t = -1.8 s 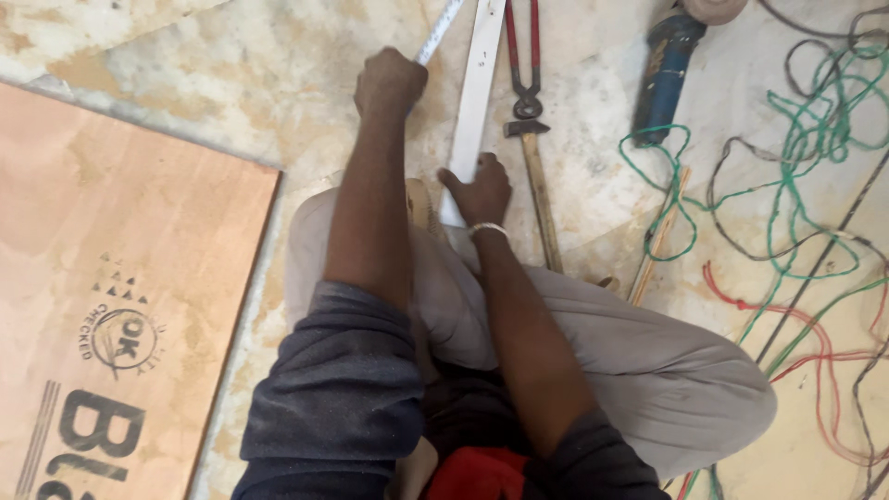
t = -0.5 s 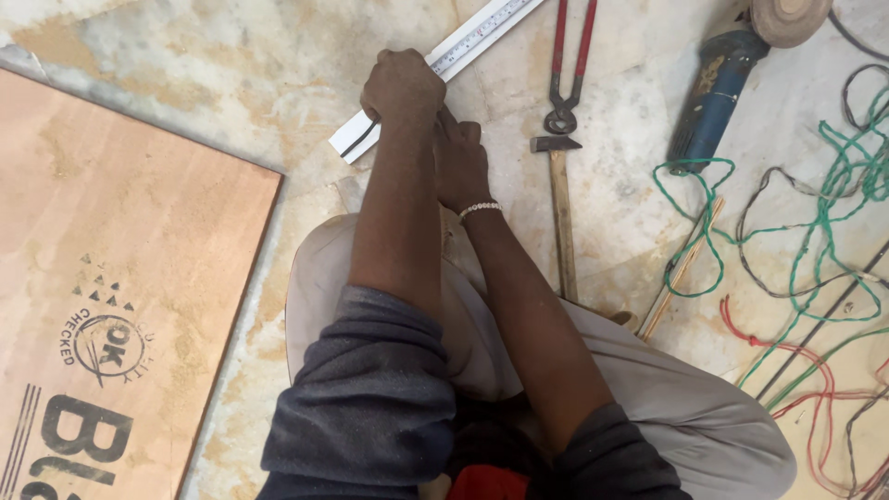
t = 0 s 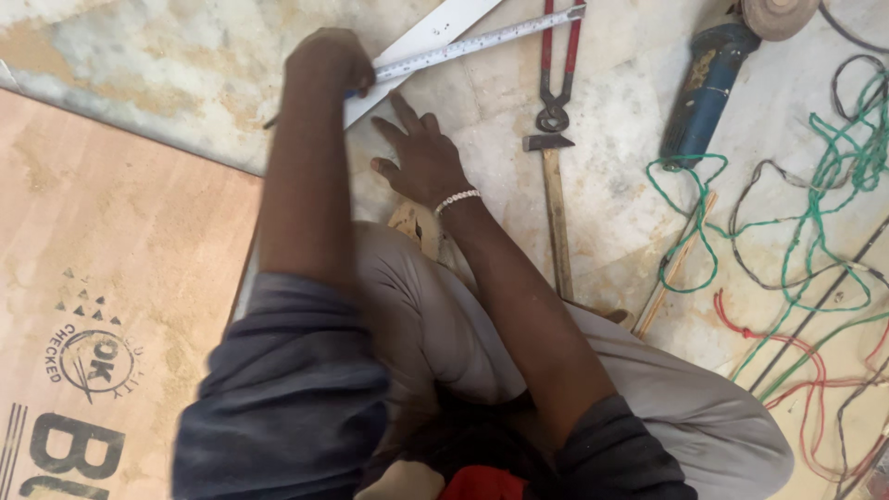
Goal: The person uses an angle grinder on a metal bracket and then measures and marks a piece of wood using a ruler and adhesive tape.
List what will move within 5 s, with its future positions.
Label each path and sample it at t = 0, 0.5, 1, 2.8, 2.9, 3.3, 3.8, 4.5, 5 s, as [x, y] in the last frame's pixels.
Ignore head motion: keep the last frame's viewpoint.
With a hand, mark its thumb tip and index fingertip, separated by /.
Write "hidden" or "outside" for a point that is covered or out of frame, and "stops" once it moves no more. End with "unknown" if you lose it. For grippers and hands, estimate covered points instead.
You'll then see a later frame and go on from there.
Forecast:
white wooden strip: [424, 42] [392, 81] [386, 80] [381, 97] [385, 102] [386, 98] [389, 88] [401, 87] [401, 87]
blue and white tape measure: [354, 83] [344, 66] [332, 93] [344, 111] [349, 118] [351, 114] [350, 105] [450, 162] [565, 225]
left hand: [363, 82]/[353, 71] [350, 62]/[344, 70] [341, 90]/[332, 92] [340, 118]/[346, 96] [341, 116]/[344, 97] [344, 121]/[343, 102] [352, 111]/[346, 87] [493, 192]/[481, 143] [602, 229]/[598, 180]
right hand: [383, 165]/[382, 114] [390, 115]/[376, 67] [493, 97]/[492, 83] unknown

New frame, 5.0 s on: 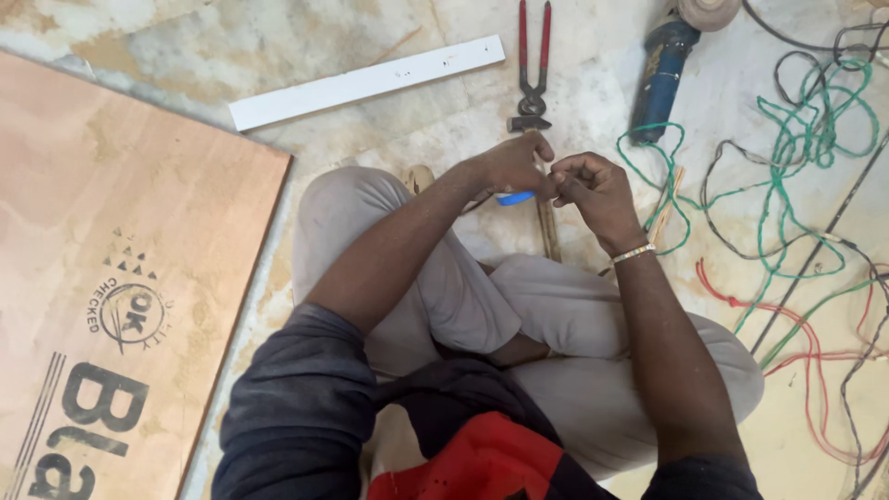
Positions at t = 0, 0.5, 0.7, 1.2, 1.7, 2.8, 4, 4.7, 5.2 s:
blue and white tape measure: [520, 190] [533, 167] [542, 163] [559, 160] [571, 158] [563, 152] [555, 165] [534, 181] [540, 194]
left hand: [551, 190]/[546, 154] [553, 156]/[553, 168] [547, 140]/[547, 149] [550, 121]/[537, 132] [542, 105]/[532, 108] [518, 76]/[518, 70] [466, 35]/[459, 27] [503, 44]/[509, 56] [542, 120]/[537, 137]
right hand: [556, 173]/[554, 167] [518, 186]/[547, 133] [537, 184]/[552, 137] [549, 155]/[548, 153] [562, 149]/[560, 154] [545, 147]/[549, 138] [542, 157]/[541, 158] [523, 168]/[517, 174] [537, 161]/[527, 166]

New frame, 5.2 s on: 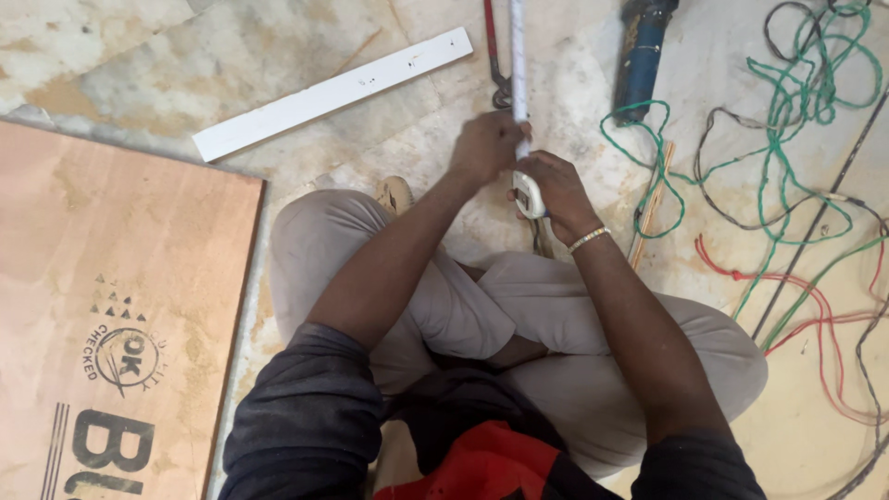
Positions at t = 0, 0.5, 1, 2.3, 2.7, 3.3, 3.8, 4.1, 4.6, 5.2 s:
blue and white tape measure: [528, 196] [520, 206] [522, 208] [533, 150] [539, 143] [539, 144] [543, 148] [542, 150] [528, 127] [511, 129]
left hand: [522, 119]/[520, 136] [511, 139]/[501, 152] [513, 133]/[507, 130] [523, 109]/[512, 119] [528, 124]/[525, 109] [527, 125]/[532, 117] [533, 126]/[534, 123] [528, 130]/[531, 124] [519, 110]/[520, 101] [537, 85]/[544, 106]
right hand: [519, 164]/[510, 170] [505, 179]/[499, 184] [502, 185]/[495, 190] [516, 158]/[534, 136] [512, 148]/[548, 121] [508, 149]/[553, 115] [510, 156]/[550, 119] [509, 160]/[547, 122] [490, 145]/[533, 107] [544, 94]/[519, 93]

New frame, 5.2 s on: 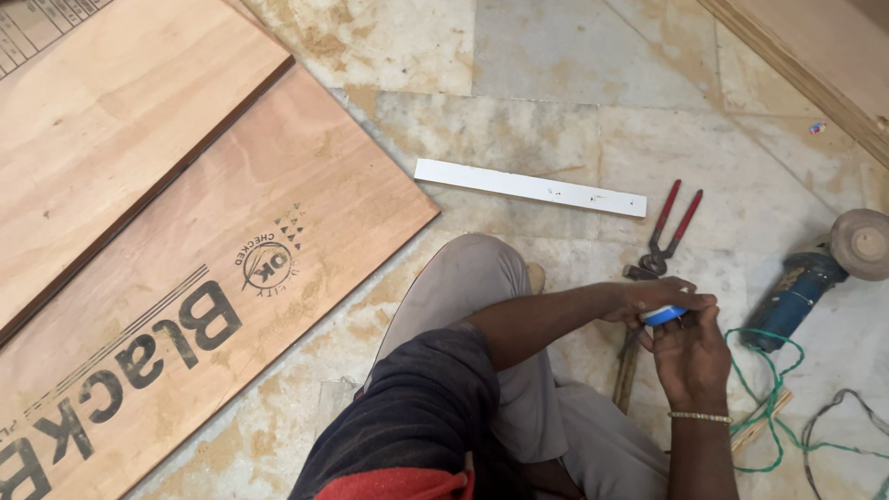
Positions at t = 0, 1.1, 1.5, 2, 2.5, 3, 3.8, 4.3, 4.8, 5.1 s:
blue and white tape measure: [663, 314] [653, 330] [657, 337] [656, 339] [659, 343] [620, 278] [535, 225] [541, 228] [535, 228] [523, 226]
wooden-handled hammer: [629, 354] [629, 354] [629, 354] [629, 354] [629, 354] [629, 354] [638, 273] [646, 278] [635, 286] [663, 330]
left hand: [706, 296]/[695, 316] [644, 355]/[649, 323] [639, 356]/[648, 331] [642, 355]/[653, 323] [642, 359]/[655, 332] [634, 303]/[635, 272] [556, 243]/[555, 233] [554, 245]/[556, 234] [558, 243]/[558, 232] [575, 249]/[572, 237]
right hand: [717, 305]/[691, 292] [678, 348]/[690, 344] [668, 346]/[680, 332] [673, 349]/[693, 345] [666, 356]/[687, 347] [649, 356]/[667, 349] [623, 318]/[655, 288] [626, 314]/[650, 280] [624, 306]/[655, 285] [663, 339]/[660, 333]

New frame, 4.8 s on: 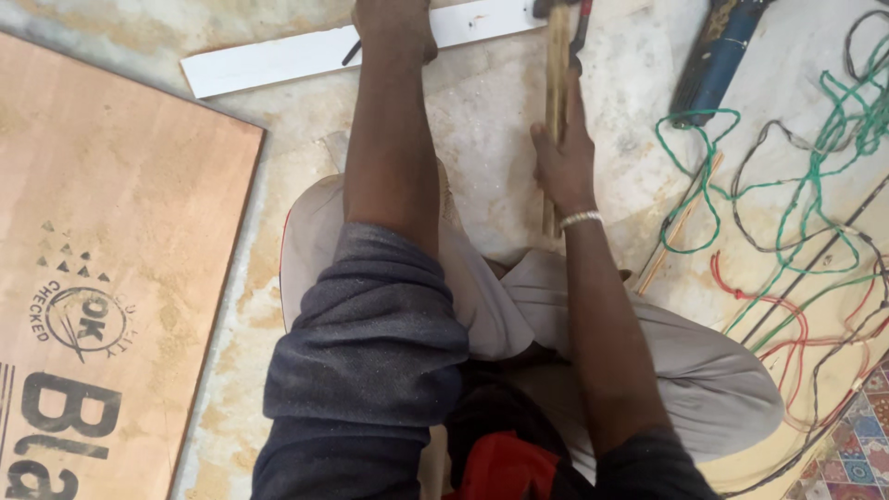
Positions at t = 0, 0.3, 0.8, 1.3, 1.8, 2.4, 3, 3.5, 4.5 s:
white wooden strip: [354, 46] [354, 46] [354, 46] [354, 46] [369, 68] [376, 68] stops
blue and white tape measure: [378, 21] [358, 26] [323, 34] [287, 42] [310, 74] [315, 76] [316, 75] [315, 71] [307, 72]
wooden-handled hammer: [556, 104] [594, 144] [560, 186] stops
left hand: [422, 35]/[415, 12] [450, 37]/[437, 14] [522, 86]/[512, 39] unknown
right hand: [541, 123]/[577, 80] [591, 146]/[585, 135] [557, 96]/[562, 70] [541, 29]/[548, 26] [535, 15]/[548, 23] [545, 9]/[550, 15] [549, 13]/[553, 8] [550, 22]/[556, 5] [545, 16]/outside

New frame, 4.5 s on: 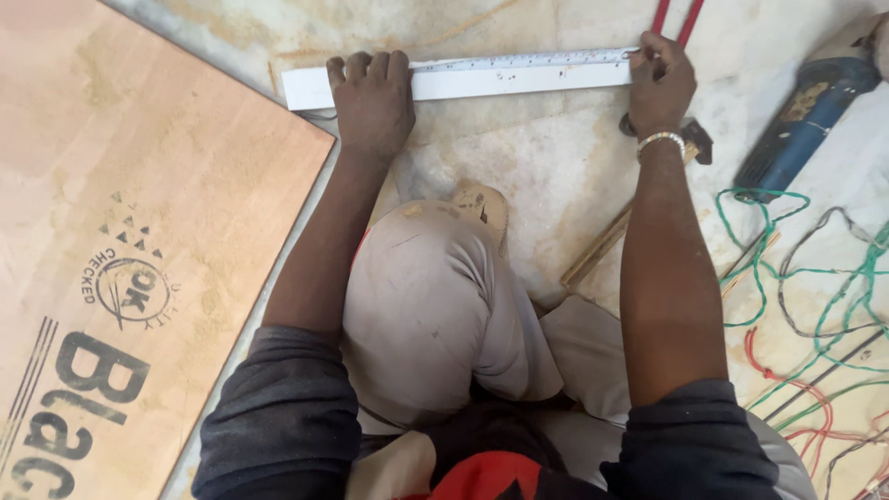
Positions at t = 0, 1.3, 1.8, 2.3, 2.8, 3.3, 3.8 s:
white wooden strip: [469, 79] [448, 25] stops
blue and white tape measure: [396, 69] [572, 121] [566, 161] [607, 174] [648, 108] [671, 145] [683, 151]
wooden-handled hammer: [611, 236] [611, 236] [611, 236] [632, 208] stops
red-handled pincers: [671, 31] [671, 31] [671, 31] [671, 31] [642, 62] [629, 180] [641, 169]
left hand: [404, 72]/[398, 66] [591, 135]/[576, 125] [625, 135]/[618, 141] [685, 150]/[660, 135] [697, 125]/[668, 95] [698, 168]/[668, 141] [710, 178]/[684, 152]
right hand: [638, 61]/[648, 37] [624, 220]/[636, 203] [630, 216]/[641, 198] [629, 184]/[650, 165] [602, 98]/[665, 75] [601, 220]/[670, 206] [624, 206]/[660, 194]

